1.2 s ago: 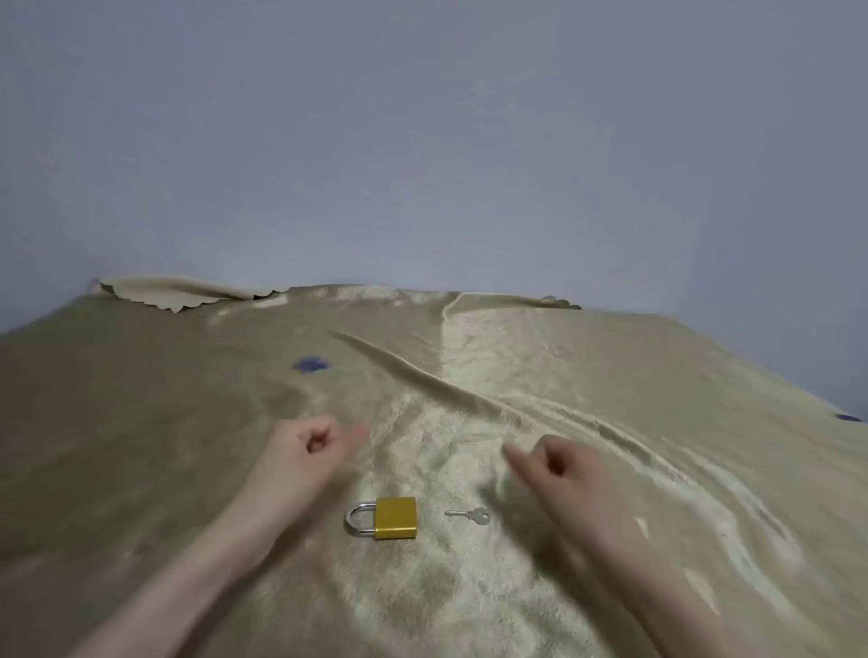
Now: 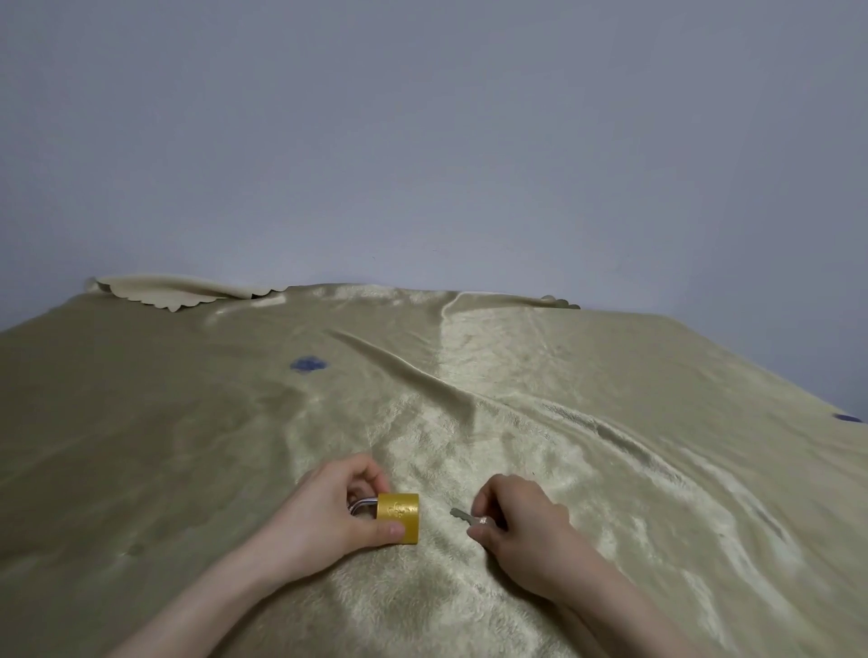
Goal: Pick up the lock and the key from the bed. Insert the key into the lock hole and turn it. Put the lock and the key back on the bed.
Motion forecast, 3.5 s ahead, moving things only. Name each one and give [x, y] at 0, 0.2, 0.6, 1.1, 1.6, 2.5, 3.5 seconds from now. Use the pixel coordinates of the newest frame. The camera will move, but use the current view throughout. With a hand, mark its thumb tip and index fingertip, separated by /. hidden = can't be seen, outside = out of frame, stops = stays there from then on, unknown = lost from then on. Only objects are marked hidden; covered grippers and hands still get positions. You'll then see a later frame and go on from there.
brass padlock: [389, 517] [386, 505] [399, 470] [406, 473] [422, 468] [414, 449] [435, 479]
small silver key: [471, 518] [465, 519] [458, 469] [458, 478] [456, 472] [451, 460] [470, 479]
left hand: [407, 532]/[393, 499] [402, 524]/[386, 490] [408, 489]/[404, 449] [414, 490]/[412, 450] [433, 483]/[427, 445] [426, 461]/[422, 447] [396, 465]/[403, 479]
right hand: [465, 514]/[471, 514] [465, 524]/[469, 518] [463, 478]/[467, 466] [457, 486]/[464, 478] [455, 470]/[454, 467] [453, 457]/[446, 470] [470, 473]/[460, 491]

